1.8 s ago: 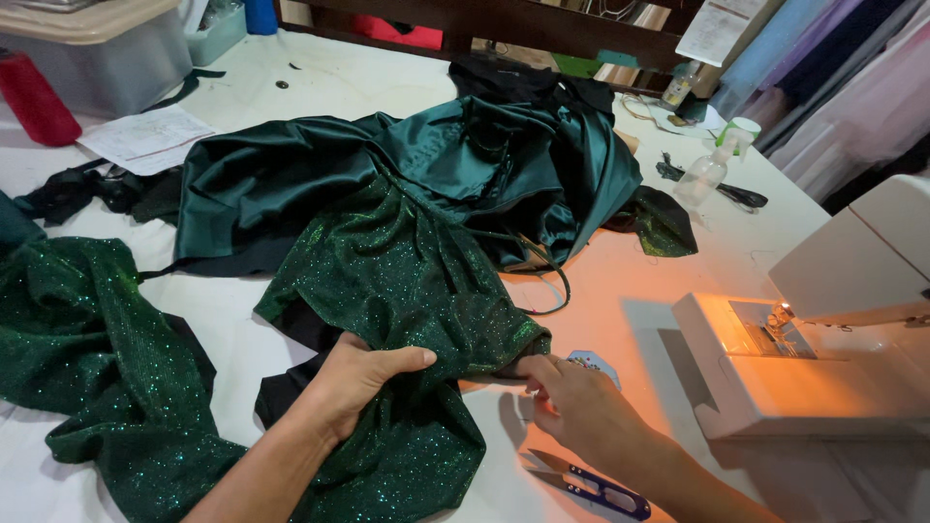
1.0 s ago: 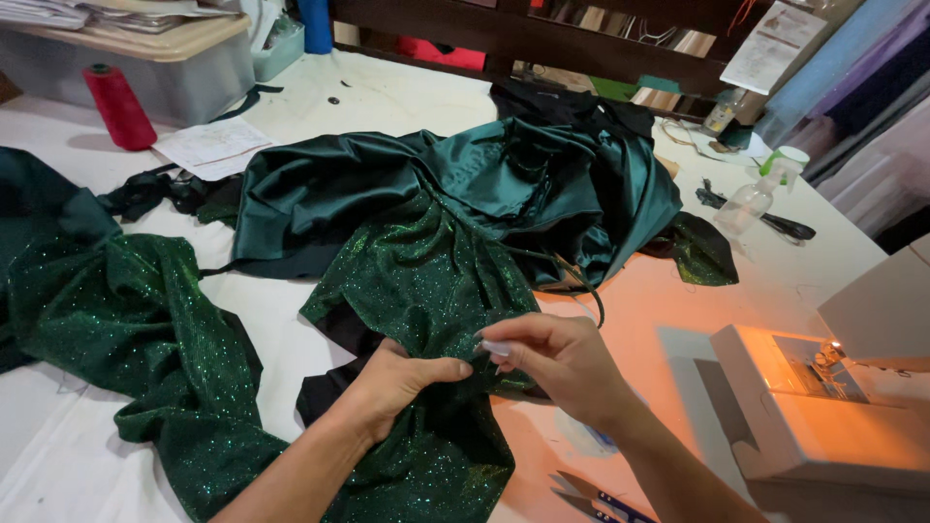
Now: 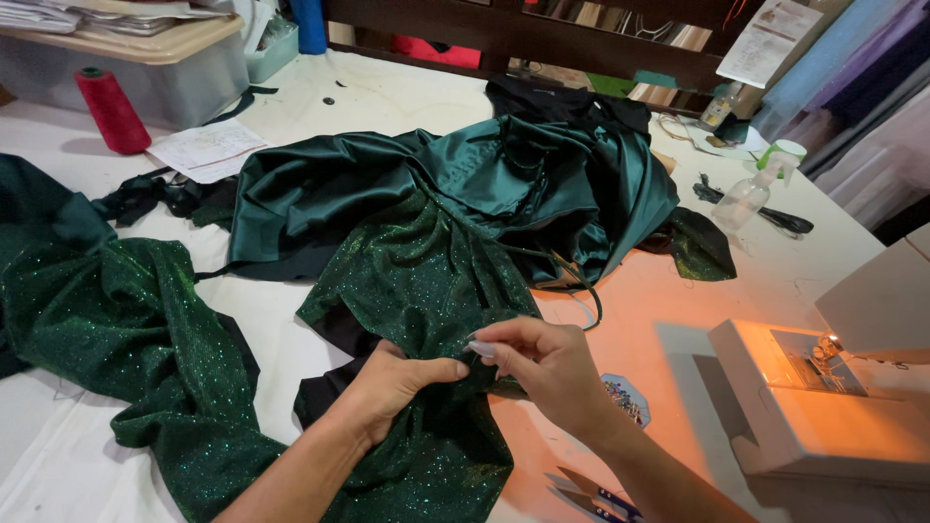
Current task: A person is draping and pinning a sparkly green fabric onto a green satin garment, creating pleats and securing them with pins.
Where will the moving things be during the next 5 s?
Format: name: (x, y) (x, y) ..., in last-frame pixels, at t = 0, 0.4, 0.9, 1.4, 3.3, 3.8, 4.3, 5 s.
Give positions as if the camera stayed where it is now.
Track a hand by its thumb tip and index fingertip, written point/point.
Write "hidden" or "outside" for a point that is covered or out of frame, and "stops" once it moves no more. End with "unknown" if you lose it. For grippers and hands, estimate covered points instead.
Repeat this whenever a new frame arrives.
sparkly green fabric: (418, 331) (420, 331) (422, 331) (424, 333) (392, 394) (393, 384) (397, 391) (389, 396)
left hand: (469, 371)/(465, 350) (472, 372)/(468, 350) (472, 373)/(468, 345) (473, 376)/(468, 351) (170, 371)/(198, 364) (180, 366)/(190, 372) (140, 352)/(180, 319) (112, 367)/(154, 311)
right hand: (484, 349)/(478, 341) (482, 338)/(478, 343) (483, 340)/(476, 346) (479, 348)/(469, 353) (625, 398)/(611, 377) (558, 520)/(570, 514) outside outside

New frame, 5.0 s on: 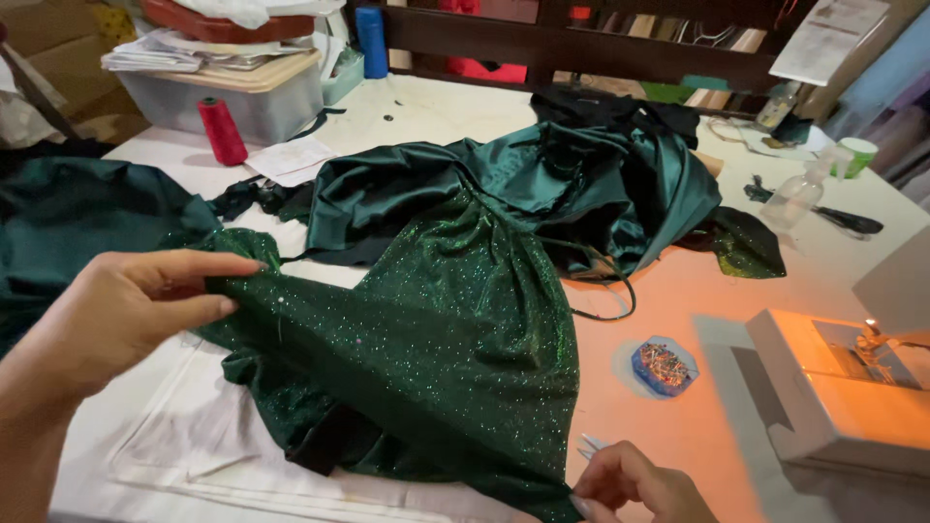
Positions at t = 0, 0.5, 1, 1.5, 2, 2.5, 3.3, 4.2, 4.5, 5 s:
sparkly green fabric: (429, 349) (442, 334) (461, 309) (442, 301) (456, 298) (463, 299) (444, 292) stops
left hand: (230, 304)/(258, 267) (237, 357)/(249, 351) (413, 245)/(411, 240) (403, 253)/(398, 247) (435, 224)/(436, 226) (431, 240)/(433, 247) (415, 219)/(412, 214) (395, 210)/(397, 204) (401, 223)/(402, 220) (404, 218)/(403, 216)
right hand: (580, 505)/(588, 492) (701, 454)/(670, 447) (525, 282)/(526, 279) (496, 293)/(512, 288) (493, 264)/(501, 260) (497, 273)/(493, 270) (477, 259)/(493, 270) (489, 271)/(495, 265) (490, 267)/(493, 263) (486, 263)/(491, 267)

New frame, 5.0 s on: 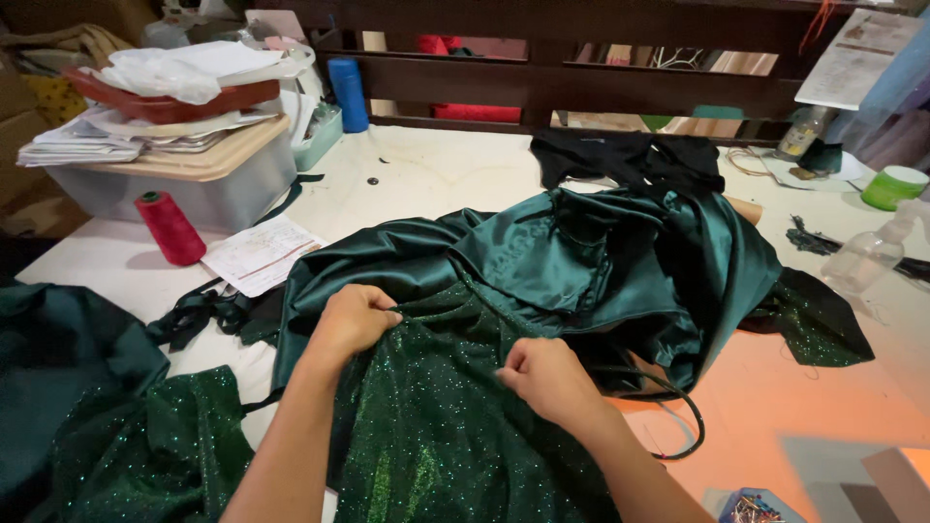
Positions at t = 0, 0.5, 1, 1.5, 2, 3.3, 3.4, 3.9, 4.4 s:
sparkly green fabric: (450, 414) (445, 414) (442, 416) (439, 417) (450, 416) (445, 412) (442, 410) (455, 412) (471, 418)
left hand: (398, 321)/(398, 315) (398, 320)/(398, 313) (396, 319)/(398, 320) (393, 317)/(397, 316) (392, 316)/(395, 310) (386, 300)/(386, 294) (378, 298)/(383, 296) (416, 298)/(417, 299) (471, 386)/(447, 358)

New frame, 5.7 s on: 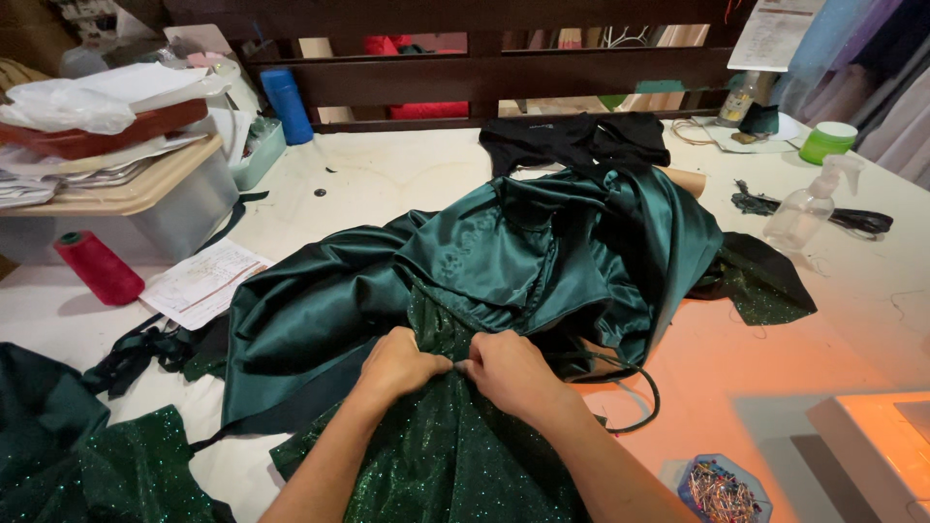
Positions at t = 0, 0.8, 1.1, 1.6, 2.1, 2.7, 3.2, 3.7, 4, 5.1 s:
sparkly green fabric: (450, 429) (448, 430) (448, 430) (447, 431) (448, 426) (446, 421) (445, 419) (442, 416) (439, 417) (468, 465)
left hand: (451, 366)/(426, 362) (446, 366)/(422, 360) (448, 367)/(420, 359) (456, 362)/(425, 357) (444, 357)/(432, 352) (429, 353)/(423, 342) (427, 352)/(419, 341) (430, 353)/(415, 340) (426, 348)/(413, 339) (477, 382)/(479, 386)
right hand: (470, 363)/(477, 366) (476, 357)/(474, 356) (475, 356)/(473, 355) (470, 366)/(470, 365) (472, 366)/(471, 368) (469, 367)/(469, 376) (463, 361)/(462, 366) (462, 359)/(459, 364) (463, 363)/(460, 367) (503, 383)/(494, 378)

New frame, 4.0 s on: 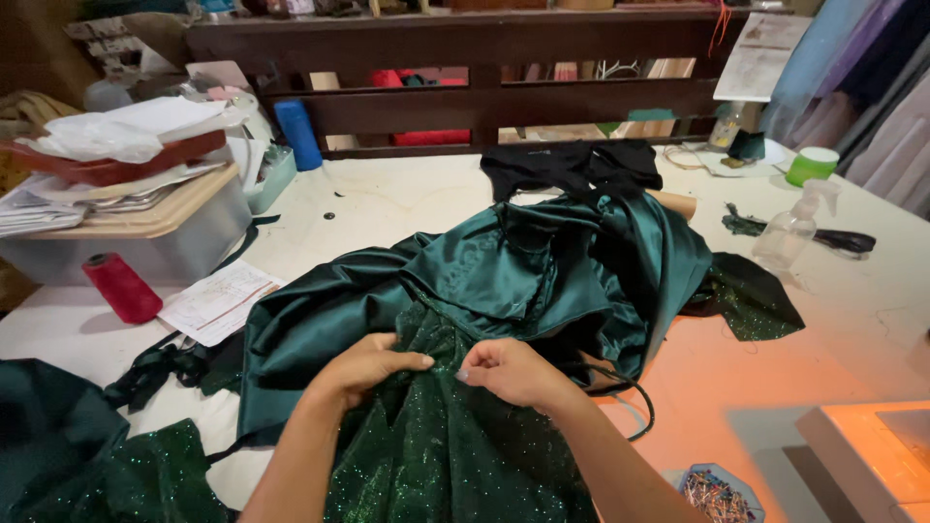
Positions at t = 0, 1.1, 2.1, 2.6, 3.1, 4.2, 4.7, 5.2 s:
sparkly green fabric: (443, 429) (473, 471) (464, 461) (456, 464) (458, 473) (447, 472) stops
straight sewing pin: hidden hidden hidden hidden (740, 493) (471, 376) stops
left hand: (431, 362)/(418, 354) (480, 392)/(482, 396) (468, 385)/(466, 397) (448, 443)/(449, 447) (443, 467)/(445, 468) (460, 405)/(466, 407) stops
right hand: (466, 376)/(463, 380) (505, 392)/(496, 388) (731, 494)/(724, 494) (739, 504)/(753, 514) (764, 491)/(745, 500) (483, 368)/(478, 357) stops

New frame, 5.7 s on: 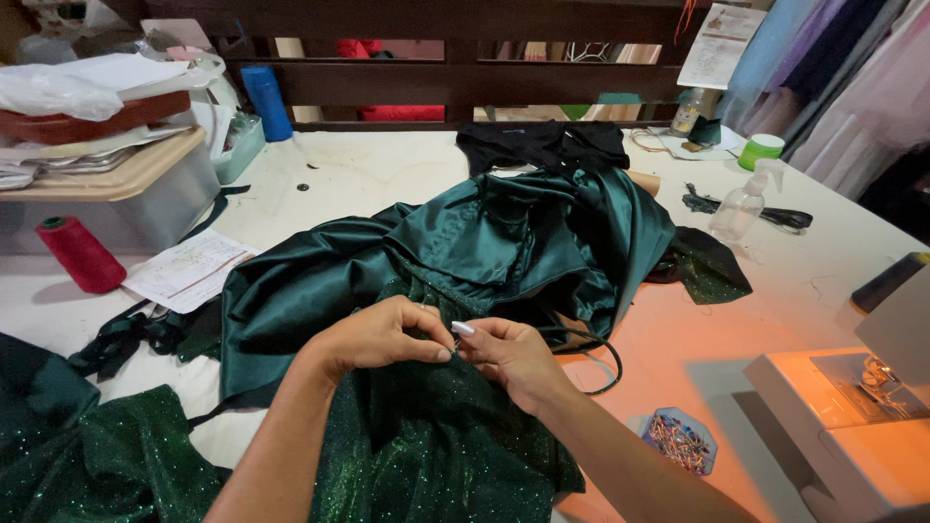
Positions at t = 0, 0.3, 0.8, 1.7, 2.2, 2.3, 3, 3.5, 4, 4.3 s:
sparkly green fabric: (436, 421) (435, 421) (438, 421) (429, 427) (428, 426) (429, 425) (440, 420) (439, 403) (434, 385) (437, 383)
left hand: (449, 355)/(456, 356) (449, 356)/(457, 355) (447, 355)/(453, 355) (447, 351)/(447, 355) (448, 353)/(446, 355) (448, 353)/(448, 353) (428, 409)/(435, 407) (398, 324)/(405, 314) (392, 305)/(378, 293) (383, 312)/(367, 315)
right hand: (461, 329)/(459, 331) (458, 331)/(458, 332) (472, 320)/(457, 328) (484, 387)/(478, 371) (462, 385)/(462, 372) (467, 382)/(470, 374) (561, 425)/(554, 394) (516, 407)/(525, 385) (499, 321)/(495, 292) (505, 315)/(502, 293)

